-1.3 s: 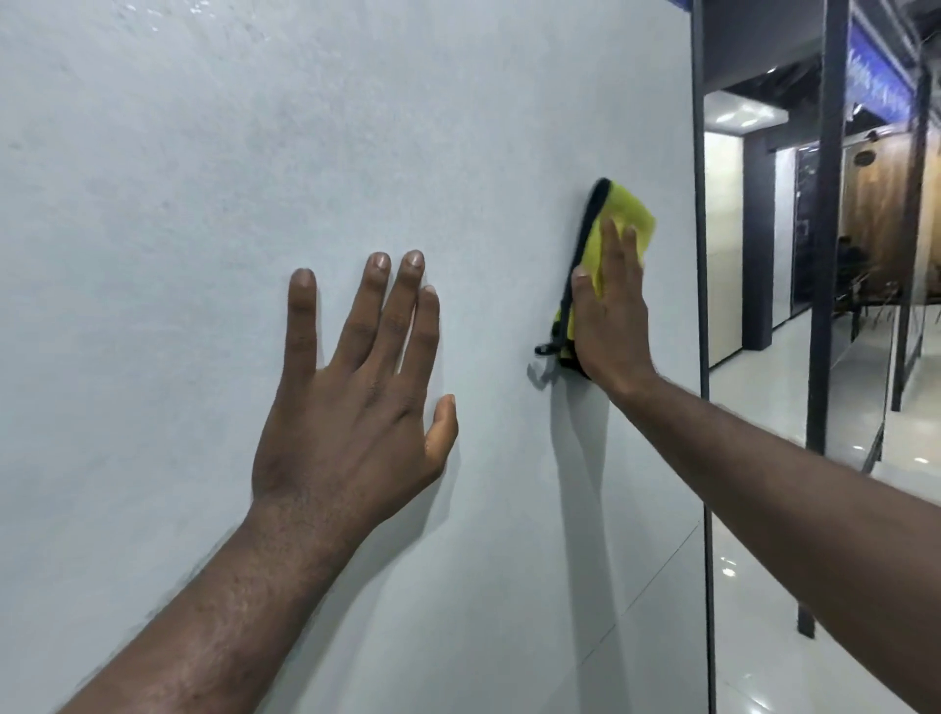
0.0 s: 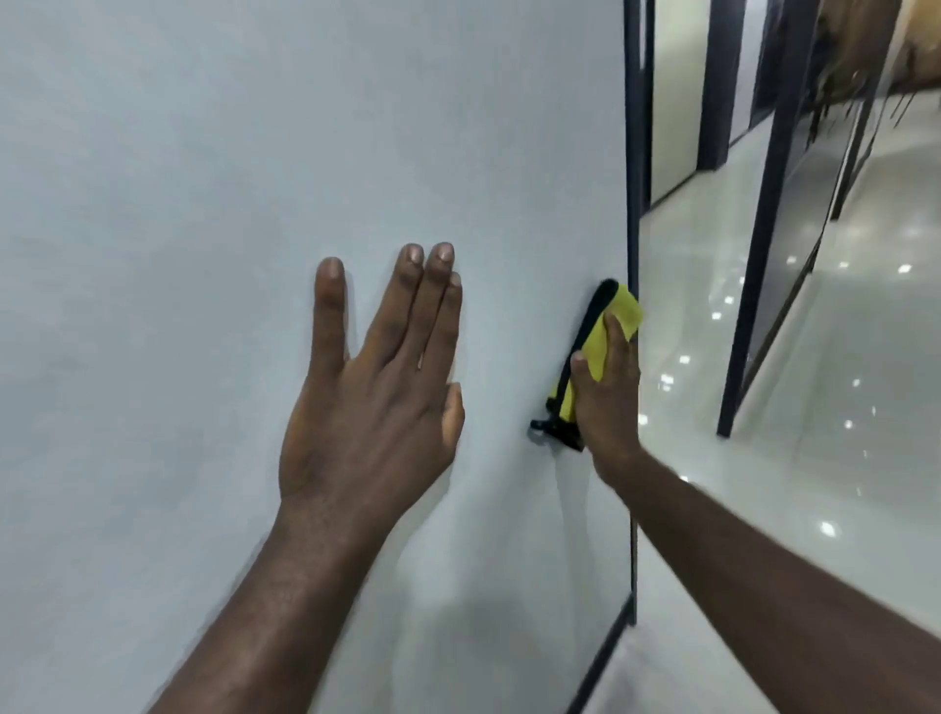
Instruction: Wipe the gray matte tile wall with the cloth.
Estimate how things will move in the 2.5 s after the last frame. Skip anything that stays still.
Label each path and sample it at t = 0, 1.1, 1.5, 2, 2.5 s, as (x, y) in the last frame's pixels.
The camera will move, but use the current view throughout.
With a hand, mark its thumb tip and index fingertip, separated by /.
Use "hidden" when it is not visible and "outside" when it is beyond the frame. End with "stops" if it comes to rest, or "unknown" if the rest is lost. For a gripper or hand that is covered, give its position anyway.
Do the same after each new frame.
left hand: (453, 377)/(448, 268) outside unknown

